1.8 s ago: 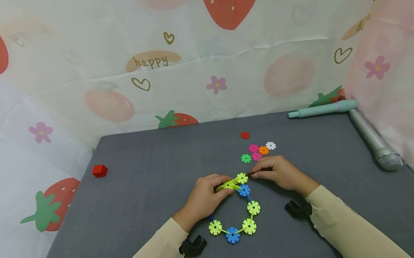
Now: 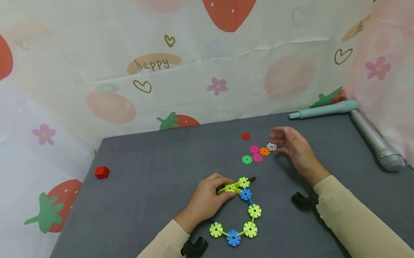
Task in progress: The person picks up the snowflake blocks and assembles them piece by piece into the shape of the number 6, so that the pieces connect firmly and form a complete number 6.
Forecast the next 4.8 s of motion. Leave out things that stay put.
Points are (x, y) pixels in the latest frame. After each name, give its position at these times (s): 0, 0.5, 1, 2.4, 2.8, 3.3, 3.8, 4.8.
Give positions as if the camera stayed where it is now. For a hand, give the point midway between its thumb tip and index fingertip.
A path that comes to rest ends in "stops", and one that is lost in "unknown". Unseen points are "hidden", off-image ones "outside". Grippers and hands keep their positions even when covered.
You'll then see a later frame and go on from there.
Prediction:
brown snowflake block: (252, 179) (252, 179) (252, 179) (249, 177) (248, 176) (249, 176) (247, 176) (230, 176)
white snowflake block: (272, 147) (272, 147) (272, 146) (262, 161) (257, 171) (256, 173) (255, 172) (233, 170)
left hand: (231, 184) (231, 184) (231, 184) (229, 183) (228, 182) (229, 183) (229, 182) (223, 191)
right hand: (270, 131) (271, 129) (264, 145) (257, 158) (255, 167) (254, 170) (252, 169) (254, 156)

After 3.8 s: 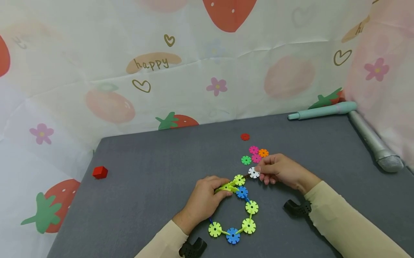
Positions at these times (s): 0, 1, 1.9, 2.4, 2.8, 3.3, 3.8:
ring-shaped snowflake block assembly: (232, 210) (239, 215) (243, 212) stops
brown snowflake block: (246, 176) (229, 177) (223, 178) stops
white snowflake block: (254, 172) (232, 170) (224, 171) stops
orange snowflake block: (264, 153) (264, 153) (264, 153) (265, 152) (251, 154) (235, 164) (232, 166)
left hand: (228, 183) (222, 192) (217, 167) stops
right hand: (251, 169) (253, 156) (263, 139) (260, 151) (249, 154) (235, 163) (231, 164)

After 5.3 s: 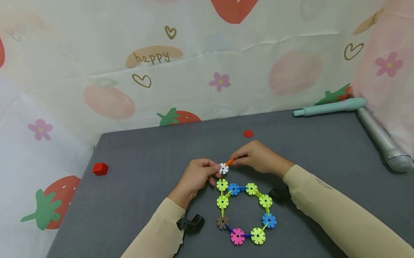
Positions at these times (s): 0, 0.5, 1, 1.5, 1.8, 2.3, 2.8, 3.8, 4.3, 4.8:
pink snowflake block: (260, 156) (260, 156) (260, 156) (260, 156) (260, 156) (259, 156) (261, 155) (235, 160) (231, 160) (232, 162)
right hand: (227, 161) (225, 164) (231, 152) (255, 136) (256, 144) (254, 154) (254, 155) (235, 158) (230, 159) (231, 161)

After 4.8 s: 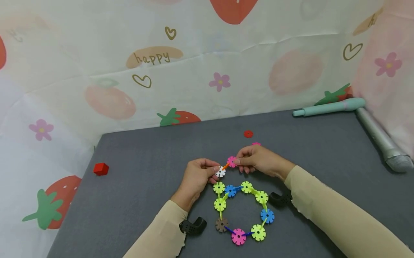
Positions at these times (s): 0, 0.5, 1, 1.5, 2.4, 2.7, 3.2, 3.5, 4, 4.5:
pink snowflake block: (256, 144) (256, 144) (256, 144) (256, 144) (259, 148) (261, 149) (267, 150) (257, 151) (243, 156) (234, 160)
right hand: (231, 161) (232, 162) (240, 151) (251, 136) (251, 146) (253, 148) (258, 150) (253, 149) (241, 156) (234, 159)

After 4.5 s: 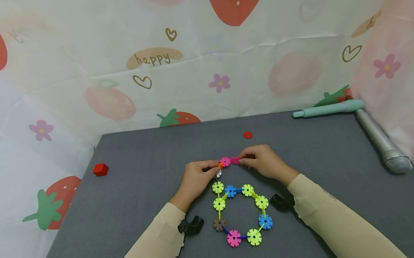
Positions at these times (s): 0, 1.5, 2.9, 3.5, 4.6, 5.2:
green snowflake block: (249, 157) (249, 157) (249, 157) (249, 157) (248, 156) (240, 157)
right hand: (234, 159) (231, 156) (239, 144) (244, 141) (243, 153) (239, 155)

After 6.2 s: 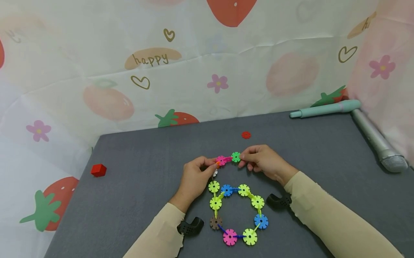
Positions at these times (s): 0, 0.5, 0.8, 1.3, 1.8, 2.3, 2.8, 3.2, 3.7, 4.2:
red snowflake block: (246, 135) (246, 135) (246, 135) (246, 135) (246, 135) (245, 134) (247, 138) (247, 143) (241, 152) (240, 154)
left hand: (214, 164) (214, 163) (212, 160) stops
right hand: (235, 156) (234, 155) (237, 148) (243, 131) (247, 120) (241, 129) (243, 137) (243, 143) (240, 151) (237, 153)

